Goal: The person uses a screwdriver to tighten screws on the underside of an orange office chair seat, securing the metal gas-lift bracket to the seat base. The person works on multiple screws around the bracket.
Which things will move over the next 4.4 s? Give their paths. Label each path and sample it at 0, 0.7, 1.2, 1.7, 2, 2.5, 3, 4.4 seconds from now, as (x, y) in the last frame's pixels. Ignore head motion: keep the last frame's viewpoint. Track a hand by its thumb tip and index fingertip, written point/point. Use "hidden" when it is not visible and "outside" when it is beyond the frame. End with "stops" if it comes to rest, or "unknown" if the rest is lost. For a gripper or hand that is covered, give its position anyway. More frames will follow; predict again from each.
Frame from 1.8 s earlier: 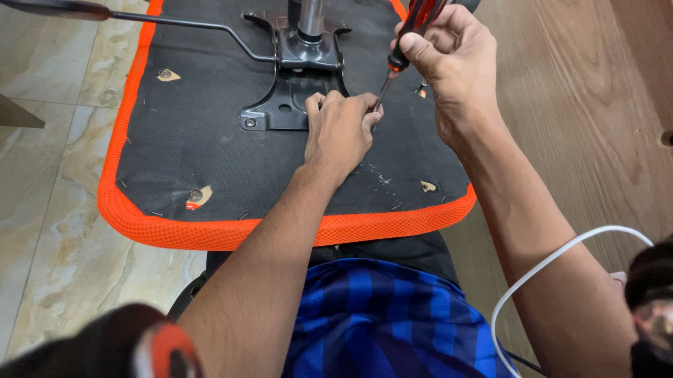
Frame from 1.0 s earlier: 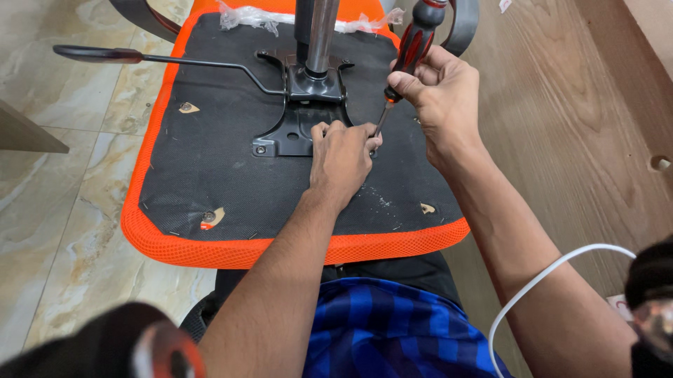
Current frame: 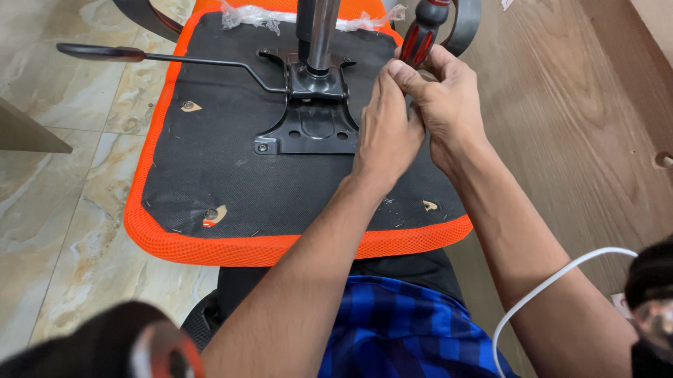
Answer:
red and black screwdriver: (413, 58) (422, 67) (427, 59) (428, 66) (434, 65) (434, 63) (432, 91) (424, 110)
left hand: (416, 101)/(398, 68) (435, 82)/(421, 104) (433, 75)/(438, 76) (439, 78)/(429, 99) (438, 77)/(437, 72) (440, 80)/(432, 90) (404, 124)/(402, 135) (404, 132)/(400, 132)
right hand: (394, 67)/(397, 54) (417, 59)/(422, 41) (421, 59)/(423, 46) (424, 59)/(424, 47) (425, 66)/(428, 52) (426, 62)/(424, 56) (432, 58)/(435, 61) (437, 58)/(442, 81)

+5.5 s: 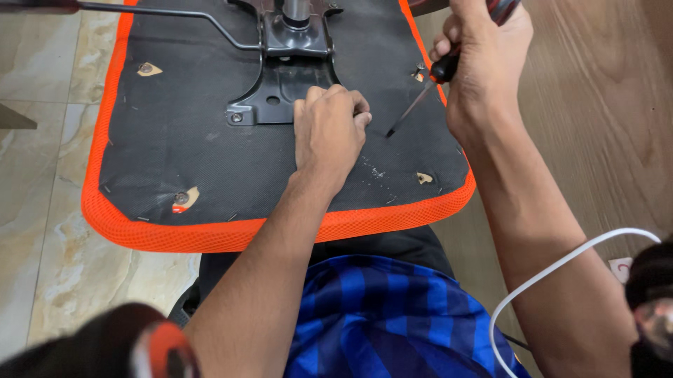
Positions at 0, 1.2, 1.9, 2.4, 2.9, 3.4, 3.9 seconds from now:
red and black screwdriver: (447, 65) (436, 68) (352, 100) (350, 84) (363, 77) (359, 80) (495, 22)
left hand: (367, 116)/(364, 115) (362, 106)/(363, 110) (214, 64)/(215, 59) (159, 96)/(112, 123) (169, 114)/(139, 145) (198, 88)/(162, 69) (408, 99)/(413, 90)
right hand: outside/(469, 18) outside/(451, 27) (336, 110)/(351, 94) (317, 94)/(356, 52) (353, 100)/(372, 102) (342, 104)/(358, 98) outside

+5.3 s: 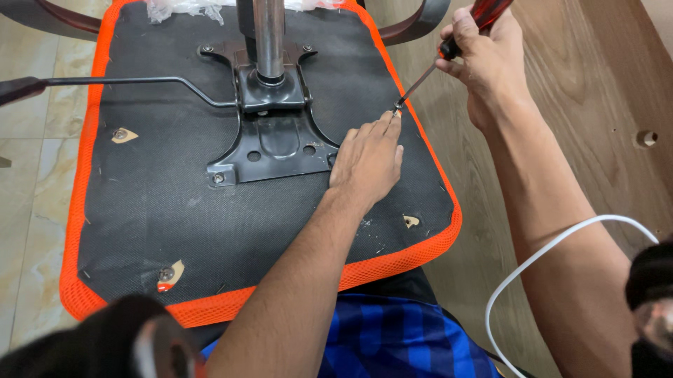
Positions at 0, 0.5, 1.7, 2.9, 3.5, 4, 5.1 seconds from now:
red and black screwdriver: (454, 44) (434, 30) (440, 45) (439, 35) (439, 33) (436, 40) (445, 40)
left hand: (399, 149)/(393, 116) (399, 149)/(392, 120) (401, 150)/(395, 126) (408, 94)/(414, 78) (408, 97)/(405, 89) (404, 88)/(404, 82) (407, 88)/(406, 84)
right hand: (462, 9)/(461, 12) (421, 28)/(441, 20) (420, 44)/(444, 38) (419, 43)/(433, 28) (420, 46)/(421, 28) (414, 53)/(422, 35) (426, 49)/(431, 28)

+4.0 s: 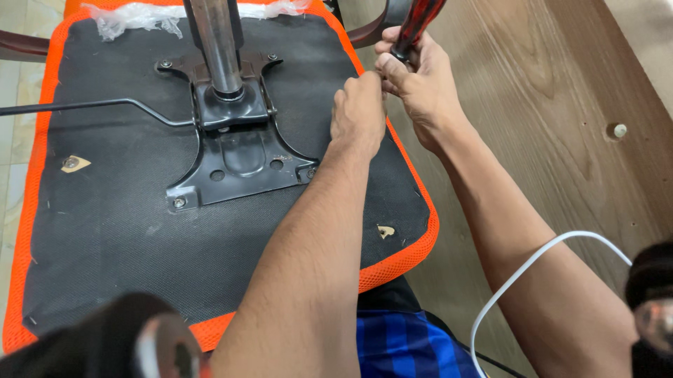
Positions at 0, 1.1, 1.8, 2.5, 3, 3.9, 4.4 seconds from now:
right hand: (382, 61)/(389, 42) (394, 56)/(398, 34) (396, 57)/(398, 42) (385, 57)/(410, 39) (388, 57)/(412, 42) (385, 61)/(398, 48) (388, 62)/(407, 52)

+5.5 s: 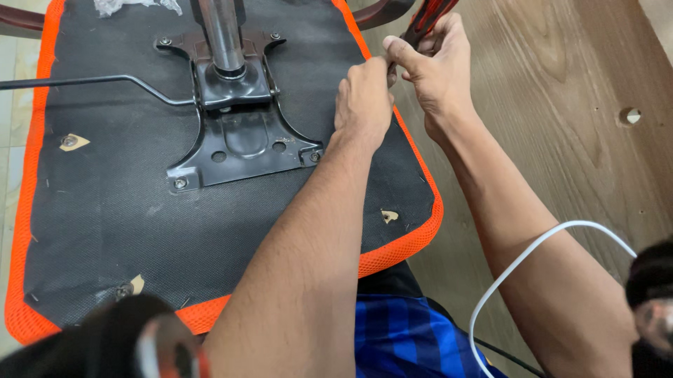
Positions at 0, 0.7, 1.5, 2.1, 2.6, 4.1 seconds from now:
red and black screwdriver: (412, 36) (402, 27) (410, 28) (420, 33) (432, 23) (421, 33)
left hand: (386, 89)/(386, 74) (382, 85)/(381, 64) (386, 82)/(392, 64) (388, 89)/(390, 79) (392, 73)/(395, 56) (392, 87)/(394, 77)
right hand: (388, 41)/(416, 29) (399, 45)/(400, 29) (392, 29)/(416, 18) (393, 38)/(410, 23) (396, 25)/(414, 19) (399, 37)/(425, 25)

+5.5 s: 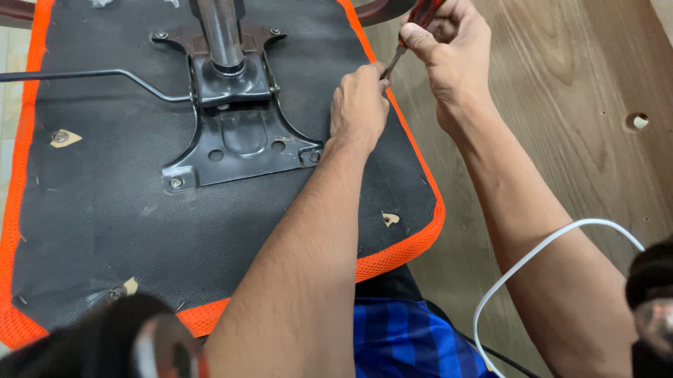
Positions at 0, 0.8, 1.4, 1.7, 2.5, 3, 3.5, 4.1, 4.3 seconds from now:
red and black screwdriver: (413, 25) (394, 23) (402, 29) (414, 30) (409, 28) (408, 36) (405, 35) (406, 37) (420, 40)
left hand: (386, 82)/(386, 80) (376, 93)/(383, 80) (377, 87)/(386, 73) (382, 86)/(395, 61) (387, 83)/(391, 74) (387, 86)/(390, 81) (384, 86)/(388, 79) (386, 86)/(387, 81) (389, 85)/(387, 81)
right hand: (405, 27)/(421, 11) (391, 40)/(396, 15) (404, 37)/(403, 20) (395, 28)/(412, 15) (400, 34)/(415, 19) (404, 26)/(420, 19) (414, 18)/(409, 12) (406, 22)/(409, 19) (397, 10)/(422, 6)

